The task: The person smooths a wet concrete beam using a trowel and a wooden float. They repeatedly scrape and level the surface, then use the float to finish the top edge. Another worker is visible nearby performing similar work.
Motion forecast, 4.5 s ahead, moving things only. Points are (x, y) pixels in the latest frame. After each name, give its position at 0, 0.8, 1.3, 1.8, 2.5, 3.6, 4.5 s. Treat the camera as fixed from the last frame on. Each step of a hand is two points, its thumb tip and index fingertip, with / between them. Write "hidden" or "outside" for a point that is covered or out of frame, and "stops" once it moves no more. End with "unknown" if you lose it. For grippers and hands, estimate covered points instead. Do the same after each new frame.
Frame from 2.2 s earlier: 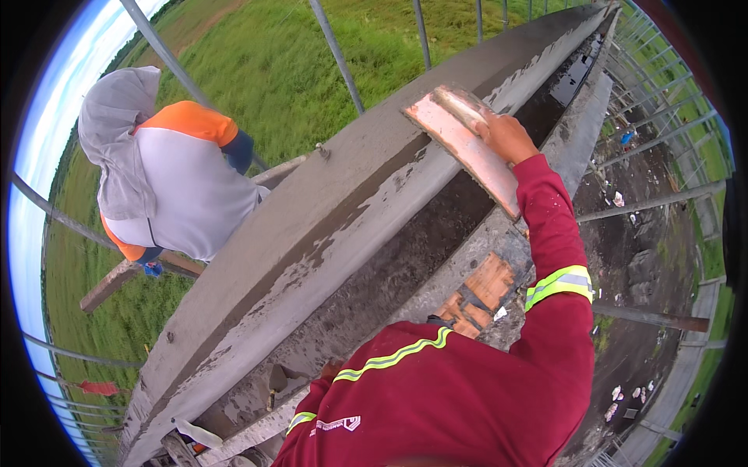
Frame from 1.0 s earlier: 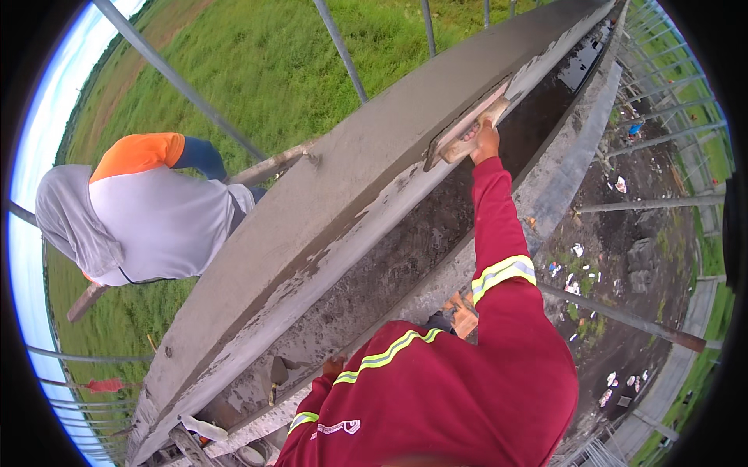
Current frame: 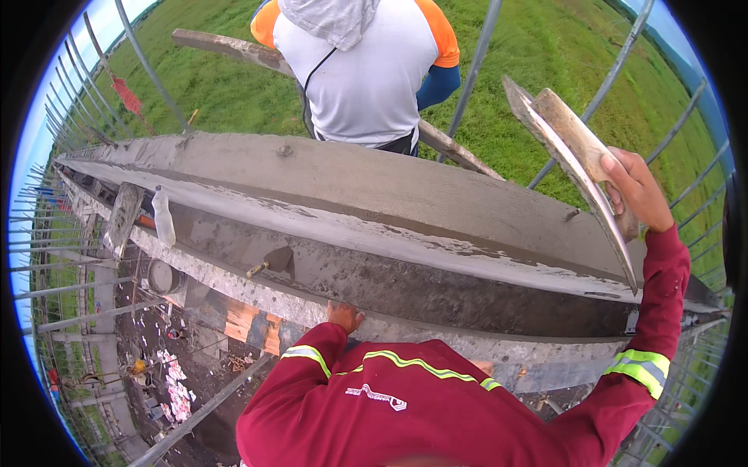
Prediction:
wooden float: (573, 169) (362, 133) (403, 166) (505, 184) (409, 108) (293, 127) (270, 113)
right hand: (606, 158)/(600, 179) (343, 113)/(357, 134) (387, 153)/(394, 168) (503, 174)/(516, 186) (407, 86)/(415, 105) (288, 128)/(292, 137) (261, 99)/(267, 114)

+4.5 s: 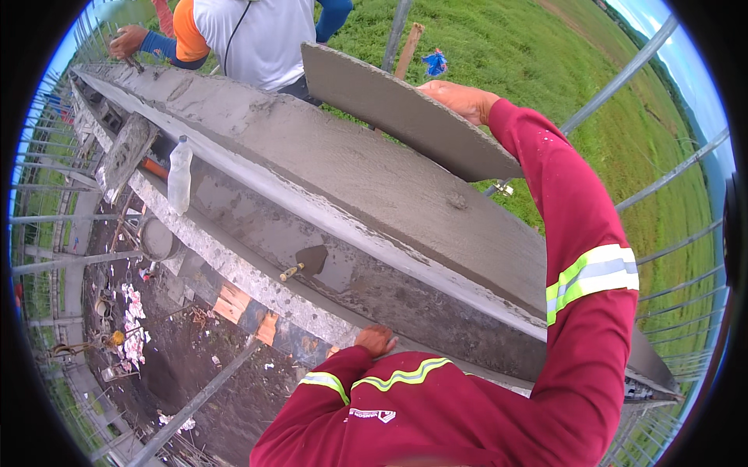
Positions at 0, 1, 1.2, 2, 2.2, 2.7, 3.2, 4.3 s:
wooden float: (409, 114) (601, 161) (602, 198) (462, 368) (456, 361) (441, 340) stops
pointed metal trowel: (307, 262) (307, 262) (307, 262) (314, 266) (299, 292) (395, 255) (293, 324) (357, 301)
left hand: (396, 340)/(387, 336) (399, 332)/(393, 325) (388, 320)/(387, 301) (301, 272)/(293, 267) (263, 323)/(257, 317) (322, 323)/(301, 299) (258, 392)/(238, 377) (285, 382)/(282, 364)
right hand: (407, 93)/(399, 112) (607, 151)/(597, 158) (639, 225)/(624, 185) (472, 363)/(476, 355) (467, 355)/(468, 349) (452, 333)/(453, 323) stops

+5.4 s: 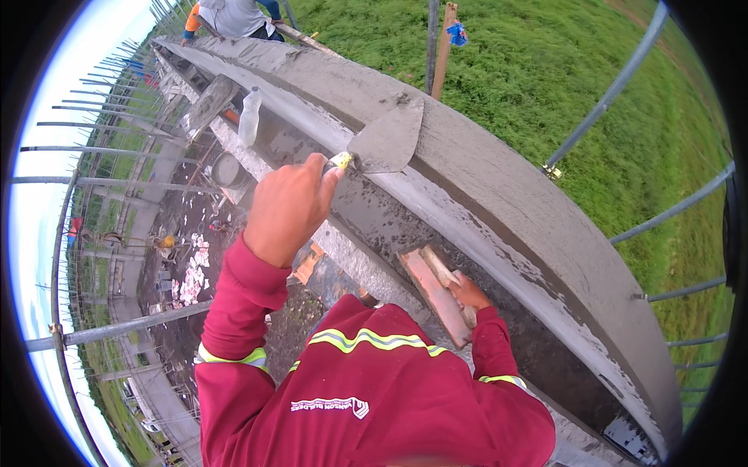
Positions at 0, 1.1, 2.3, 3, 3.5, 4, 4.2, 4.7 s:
pointed metal trowel: (383, 142) (359, 68) (375, 48) (360, 136) (374, 140) (300, 204) (308, 138) (339, 138)
left hand: (332, 175)/(314, 170) (303, 65)/(290, 50) (311, 26)/(313, 11) (299, 147)/(279, 155) (313, 132)/(287, 151) (261, 219)/(246, 218) (254, 179)/(240, 178) (292, 155)/(275, 152)
right hand: (447, 283)/(451, 276) (453, 298)/(457, 294) (448, 293)/(452, 292) (448, 288)/(451, 287) (447, 290)/(450, 287) (452, 292)/(456, 290) (451, 288)/(456, 284) (449, 291)/(453, 290)

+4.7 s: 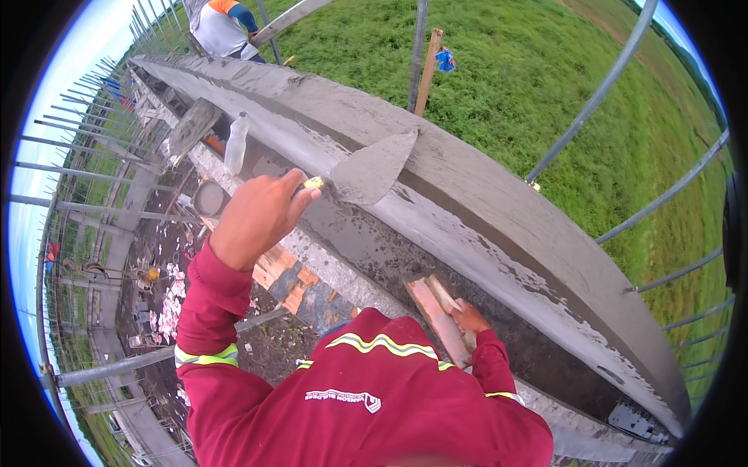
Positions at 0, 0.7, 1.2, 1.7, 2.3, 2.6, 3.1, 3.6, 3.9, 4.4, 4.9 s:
wooden float: (441, 316) (444, 316) (443, 318) (442, 317) (442, 314) (439, 311) (404, 292) (398, 282) (391, 282) (381, 283) (380, 278)
pointed metal trowel: (367, 172) (285, 104) (289, 97) (308, 101) (332, 148) (318, 220) (303, 218) (287, 195) (239, 120) (266, 100) (253, 92)
left hand: (319, 188)/(298, 184) (258, 118)/(246, 125) (265, 104)/(248, 120) (288, 113)/(272, 124) (294, 193)/(283, 195) (306, 257)/(305, 266) (299, 245)/(294, 249) (280, 222)/(275, 222) (217, 158)/(213, 151) (232, 111)/(225, 125) (222, 112)/(217, 111)
right hand: (450, 309)/(452, 308) (453, 310)/(456, 310) (454, 312)/(457, 312) (451, 311)/(454, 310) (451, 309)/(454, 308) (448, 303)/(450, 301) (410, 282)/(421, 280) (405, 274)/(419, 272) (398, 272)/(412, 269) (392, 277)/(403, 278) (389, 269)/(401, 269)

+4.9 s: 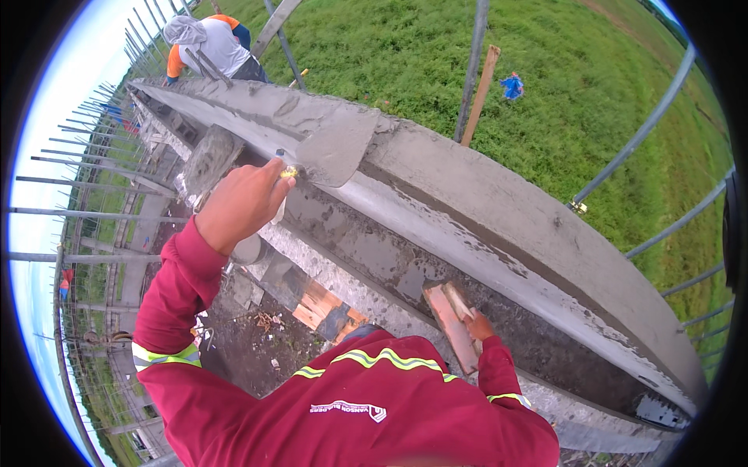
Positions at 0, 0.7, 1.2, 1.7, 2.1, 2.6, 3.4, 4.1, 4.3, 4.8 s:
pointed metal trowel: (333, 149) (336, 172) (331, 144) (351, 142) (334, 124) (325, 133) (331, 110) (349, 114) (346, 129) (336, 176)
left hand: (289, 181)/(278, 177) (288, 184)/(278, 186) (282, 175)/(270, 171) (316, 170)/(299, 169) (293, 160)/(280, 152) (280, 168)/(270, 159) (274, 152)/(276, 131) (283, 132)/(285, 116) (286, 139)/(282, 134) (278, 197)/(266, 198)

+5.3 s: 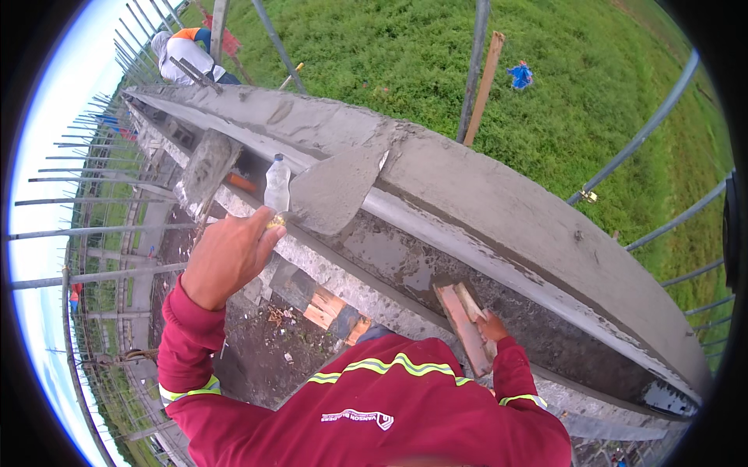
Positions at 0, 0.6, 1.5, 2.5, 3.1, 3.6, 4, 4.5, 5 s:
wooden float: (464, 325) (467, 331) (516, 112) (406, 128) (425, 135) (419, 104) (652, 151) (507, 318) (484, 329)
pointed metal trowel: (331, 191) (362, 203) (377, 259) (371, 276) (375, 271) (377, 265) (362, 249) (251, 146) (311, 154)
left hand: (276, 231)/(258, 225) (306, 237)/(290, 245) (364, 295)/(353, 288) (368, 303)/(358, 300) (369, 302)/(358, 300) (372, 299)/(361, 296) (349, 283)/(340, 279) (229, 174)/(227, 184) (274, 176)/(259, 174)
right hand: (474, 317)/(479, 313) (477, 321)/(480, 317) (516, 89)/(528, 113) (409, 118)/(426, 138) (421, 124)/(437, 146) (411, 89)/(426, 108) (654, 165)/(630, 165) (527, 321)/(522, 322) (489, 322)/(492, 334)

